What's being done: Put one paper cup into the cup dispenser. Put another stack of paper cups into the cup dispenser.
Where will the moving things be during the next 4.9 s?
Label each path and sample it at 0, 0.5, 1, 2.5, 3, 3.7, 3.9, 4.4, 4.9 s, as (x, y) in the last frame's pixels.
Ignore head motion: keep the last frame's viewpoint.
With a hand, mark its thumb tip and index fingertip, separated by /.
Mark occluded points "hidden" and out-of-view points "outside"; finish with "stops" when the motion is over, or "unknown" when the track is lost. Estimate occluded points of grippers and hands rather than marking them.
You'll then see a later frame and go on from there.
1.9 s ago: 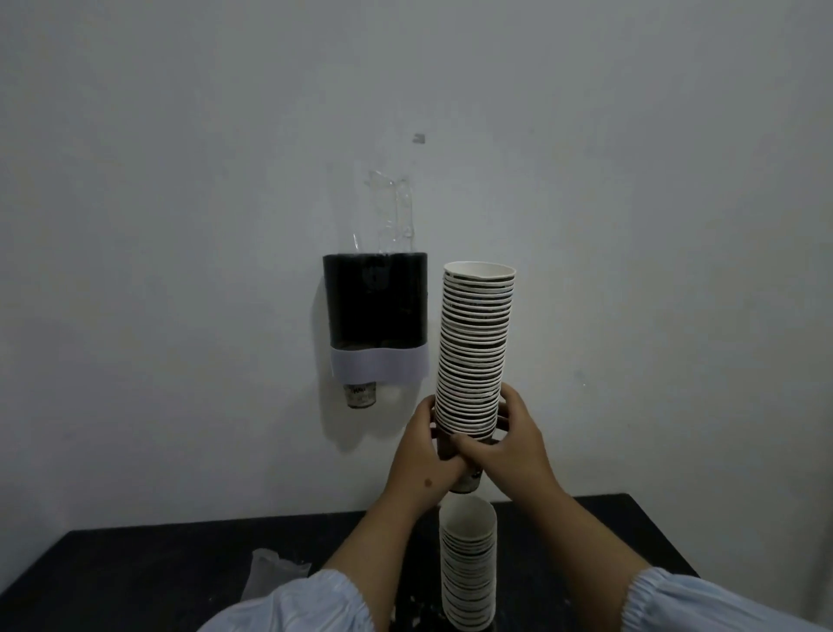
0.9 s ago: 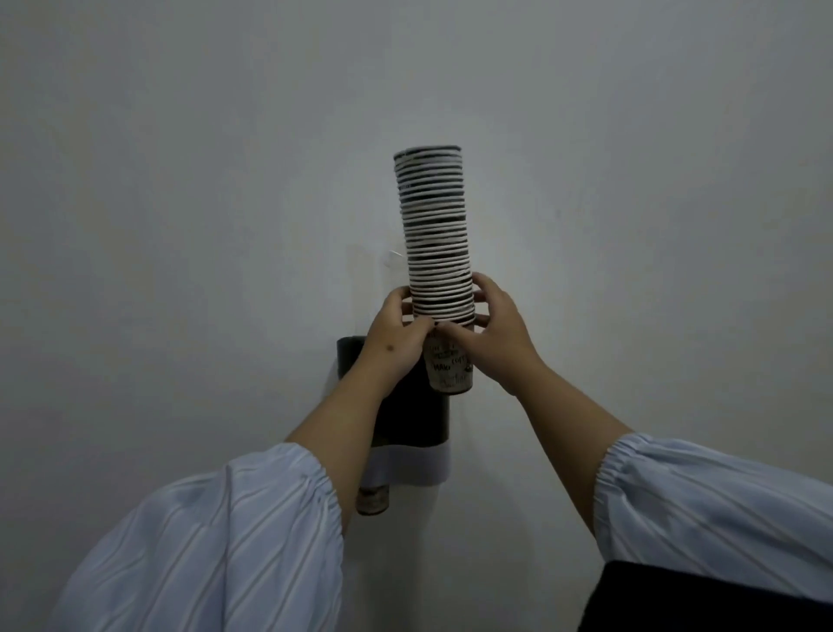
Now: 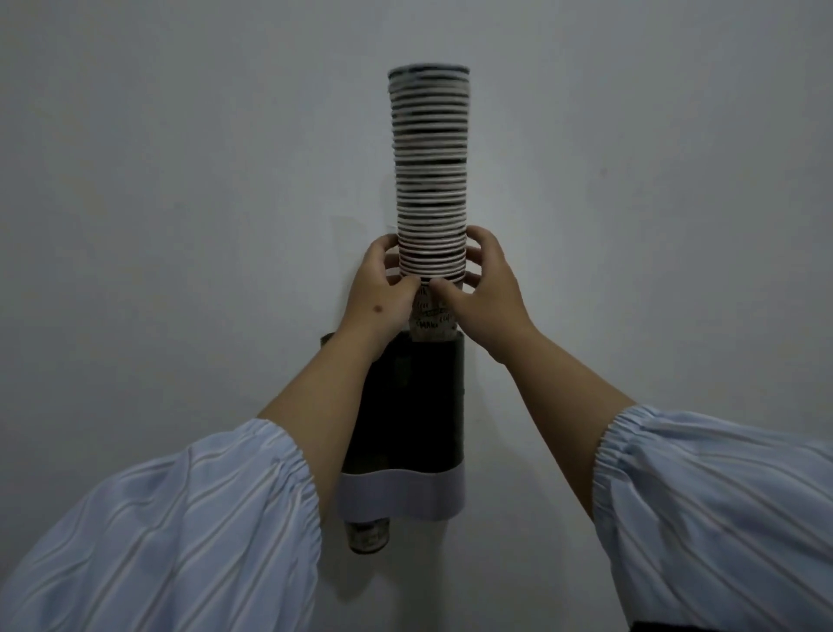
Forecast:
tall stack of light patterned paper cups: (432, 208) (424, 287) (430, 448) stops
left hand: (419, 267)/(404, 233) (424, 304)/(406, 270) (421, 327)/(406, 293) (431, 361)/(410, 336) (447, 472)/(427, 419) outside outside outside outside
right hand: (425, 275)/(455, 224) (418, 310)/(435, 276) (441, 328)/(454, 307) (438, 378)/(440, 347) (460, 478)/(466, 389) outside outside outside outside

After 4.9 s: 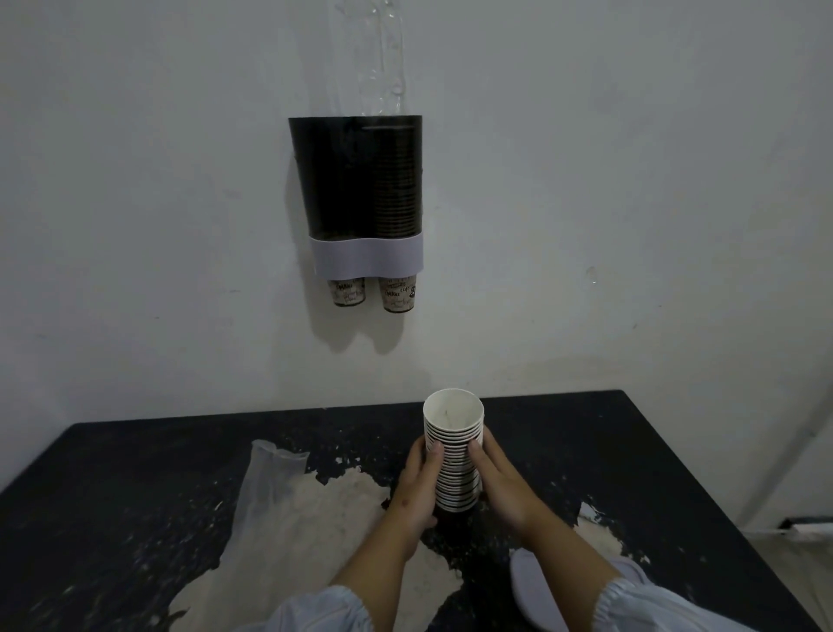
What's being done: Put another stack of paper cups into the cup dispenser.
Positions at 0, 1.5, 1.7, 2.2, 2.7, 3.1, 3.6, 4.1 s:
shorter stack of dark paper cups: (454, 460) (335, 58) outside outside outside (319, 88) (334, 190) (334, 190)
left hand: (439, 435)/(430, 426) (309, 42)/outside outside outside (292, 11)/outside (306, 81)/(294, 49) (307, 99)/(291, 77) (304, 111)/(309, 124)
right hand: (465, 436)/(462, 409) (343, 17)/outside outside outside (318, 12)/outside (326, 67)/(335, 57) (334, 98)/(338, 71) (332, 109)/(335, 125)

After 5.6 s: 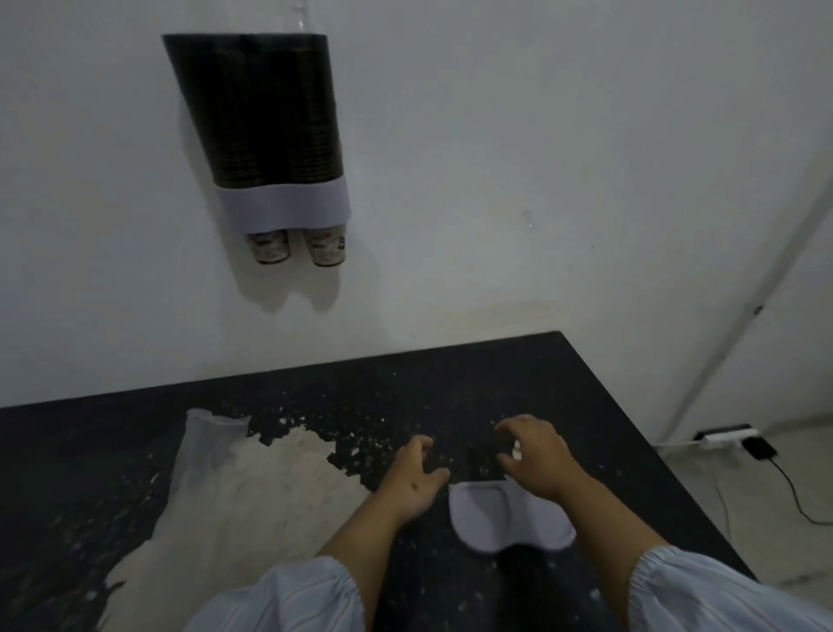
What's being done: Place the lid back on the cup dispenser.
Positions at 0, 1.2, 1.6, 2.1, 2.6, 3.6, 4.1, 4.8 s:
lavender dispenser lid: (510, 516) (497, 469) (429, 372) (324, 226) (246, 65) (246, 27) (247, 32) (251, 34)
left hand: (448, 465)/(433, 438) (489, 501)/(441, 442) (421, 408)/(374, 353) (308, 260)/(273, 213) (231, 115)/(184, 58) (209, 35)/(179, 22) (209, 37)/(181, 27) (220, 153)/(189, 141)
right hand: (496, 453)/(494, 425) (513, 498)/(524, 434) (450, 398)/(462, 339) (354, 257)/(376, 190) (288, 112)/(313, 38) (274, 39)/(310, 17) (276, 42)/(316, 31) (293, 150)/(327, 89)

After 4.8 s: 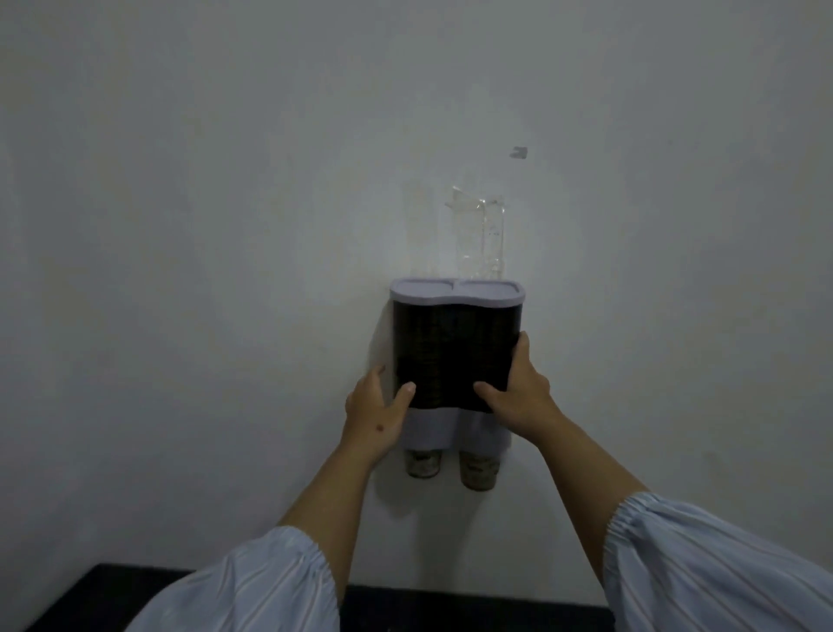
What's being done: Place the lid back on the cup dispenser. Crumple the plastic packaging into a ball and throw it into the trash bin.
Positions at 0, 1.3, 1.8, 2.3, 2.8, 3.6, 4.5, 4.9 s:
left hand: (409, 379)/(379, 360) outside outside outside (330, 619)/(307, 563) (306, 551)/(302, 551) (402, 576)/(361, 528) (409, 549)/(413, 532)
right hand: (474, 382)/(510, 330) outside outside outside (388, 608)/(396, 589) (355, 552)/(359, 563) (441, 552)/(432, 555) (446, 574)/(449, 553)

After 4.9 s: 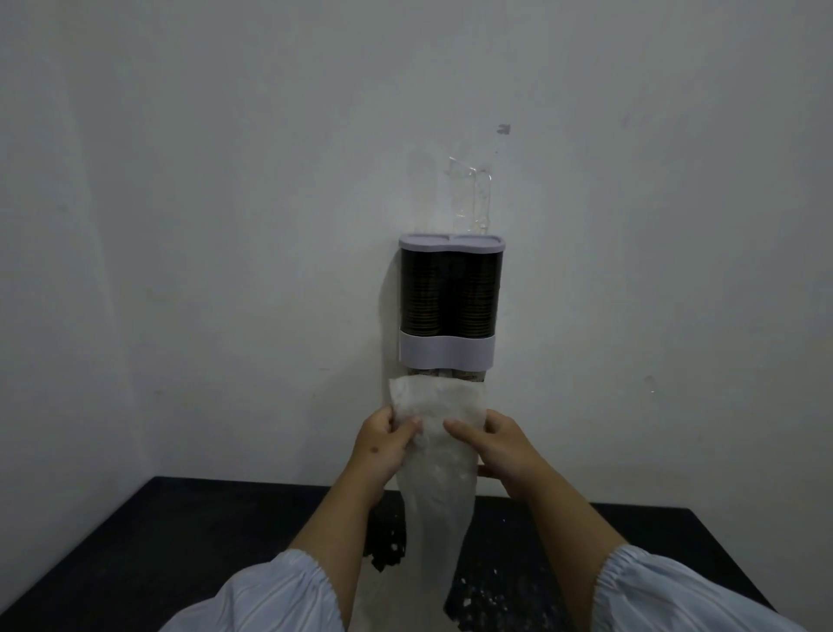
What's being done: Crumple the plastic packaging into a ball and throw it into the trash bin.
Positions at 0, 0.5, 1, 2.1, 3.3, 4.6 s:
translucent plastic packaging sleeve: (439, 476) (460, 478) (486, 474) (491, 484) (500, 452) (523, 482)
left hand: (417, 411)/(420, 406) (443, 400)/(406, 396) (456, 405)/(436, 391) (471, 424)/(471, 412) (488, 437)/(471, 422) (502, 439)/(516, 436)
right hand: (443, 418)/(445, 411) (474, 414)/(471, 423) (503, 402)/(503, 421) (503, 414)/(508, 424) (511, 433)/(498, 454) (514, 444)/(496, 433)

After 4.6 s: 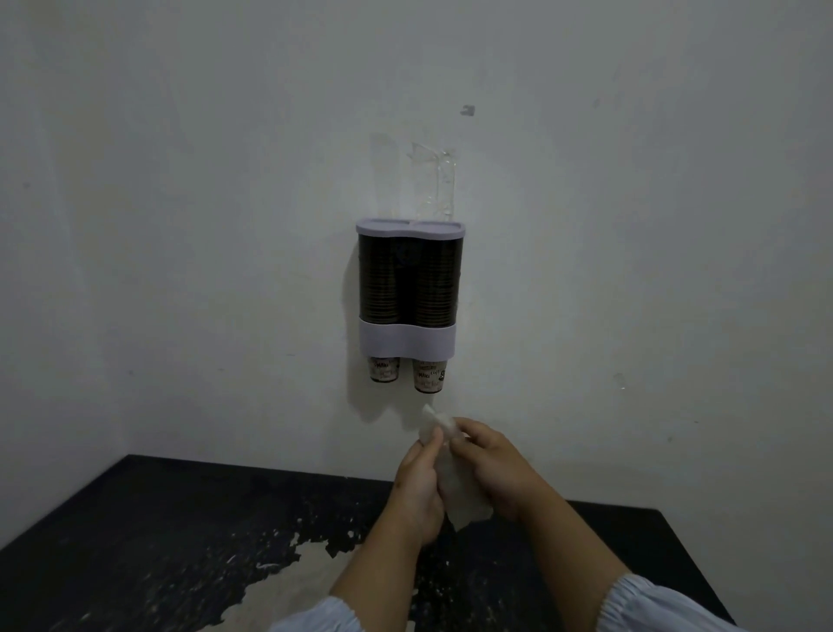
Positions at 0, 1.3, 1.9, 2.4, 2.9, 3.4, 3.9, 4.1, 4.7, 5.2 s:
translucent plastic packaging sleeve: (458, 474) (482, 491) (488, 459) (494, 491) (480, 455) (487, 457) (502, 486) (498, 489) (508, 524) outside
left hand: (440, 430)/(458, 428) (469, 443)/(476, 437) (477, 431)/(489, 426) (487, 448)/(492, 447) (484, 439)/(491, 428) (496, 445)/(491, 429) (498, 449)/(498, 441) (492, 451)/(492, 446) (496, 468)/(494, 476) (512, 562)/(498, 556)
right hand: (448, 435)/(432, 424) (477, 444)/(475, 443) (468, 463)/(471, 438) (487, 448)/(486, 458) (488, 439)/(485, 436) (489, 455)/(484, 450) (498, 451)/(494, 455) (496, 454)/(505, 441) (508, 494)/(512, 520) (540, 608)/(531, 621)

